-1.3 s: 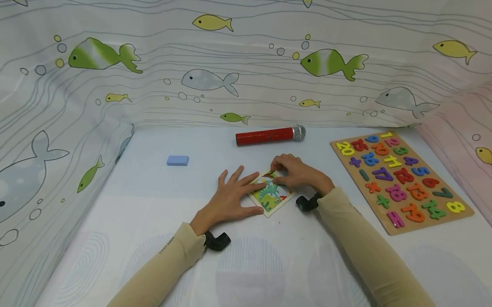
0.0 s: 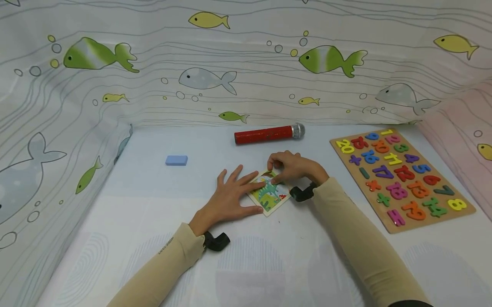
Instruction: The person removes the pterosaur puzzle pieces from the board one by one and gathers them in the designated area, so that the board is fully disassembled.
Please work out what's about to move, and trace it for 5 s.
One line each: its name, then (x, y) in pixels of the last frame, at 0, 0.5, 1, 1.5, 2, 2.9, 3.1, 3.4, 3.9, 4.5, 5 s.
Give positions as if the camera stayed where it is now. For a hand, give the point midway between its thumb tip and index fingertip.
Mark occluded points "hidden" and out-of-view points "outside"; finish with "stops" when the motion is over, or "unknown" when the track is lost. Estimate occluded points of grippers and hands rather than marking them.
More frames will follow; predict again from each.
brown and green corner jigsaw piece: (269, 174) (270, 174) (270, 174) (269, 173) (274, 164) (279, 154) stops
right hand: (267, 178) (267, 177) (266, 175) (266, 173) (271, 163) (272, 156) (273, 157) (272, 157) (272, 153) (277, 177) (271, 183)

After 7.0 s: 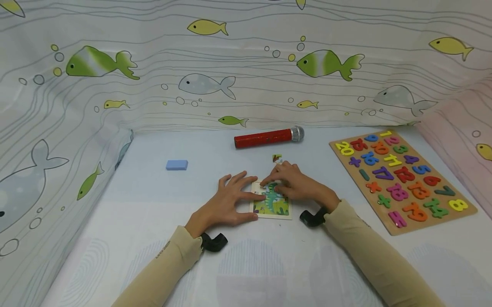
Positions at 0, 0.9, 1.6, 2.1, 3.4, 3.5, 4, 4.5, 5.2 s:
white and teal edge jigsaw piece: (271, 188) (272, 188) (272, 187) (274, 181) (293, 158) stops
right hand: (264, 188) (262, 191) (263, 191) (267, 183) (286, 161) (286, 160) (286, 159) (283, 167) (276, 195)

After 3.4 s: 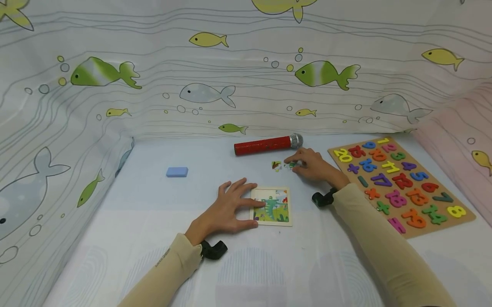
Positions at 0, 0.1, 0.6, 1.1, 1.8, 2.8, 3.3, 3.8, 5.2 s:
pale blue and red corner jigsaw piece: hidden hidden hidden hidden (284, 195) (284, 196) (283, 196) (283, 195) (307, 172)
right hand: (285, 167) (285, 166) (286, 165) (282, 174) (276, 201) (275, 201) (275, 197) (276, 195) (302, 170)

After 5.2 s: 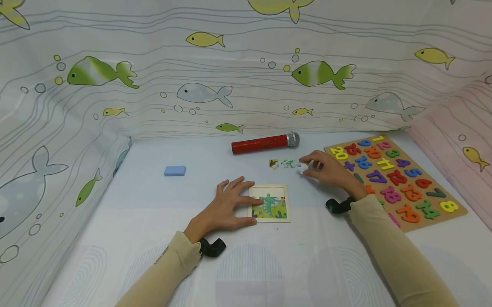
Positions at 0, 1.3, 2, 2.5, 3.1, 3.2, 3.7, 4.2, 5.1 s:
left hand: (255, 212) (255, 212) (257, 213) (258, 215) (255, 204) stops
right hand: (298, 168) (300, 162) (282, 172) (265, 197) (260, 203) (260, 204) stops

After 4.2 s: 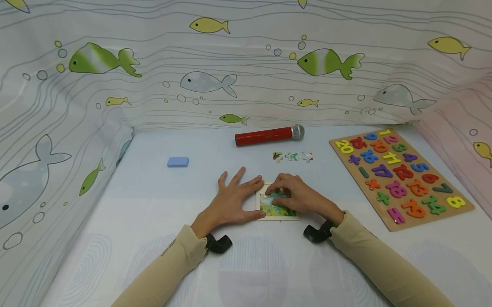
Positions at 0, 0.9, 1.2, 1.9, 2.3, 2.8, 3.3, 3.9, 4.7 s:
pale jigsaw piece with purple spot: (266, 200) (267, 199) (266, 199) (274, 181) (280, 172) stops
right hand: (264, 200) (266, 200) (264, 201) (273, 179) (280, 170) (278, 171) (276, 173) (276, 171) (273, 197)

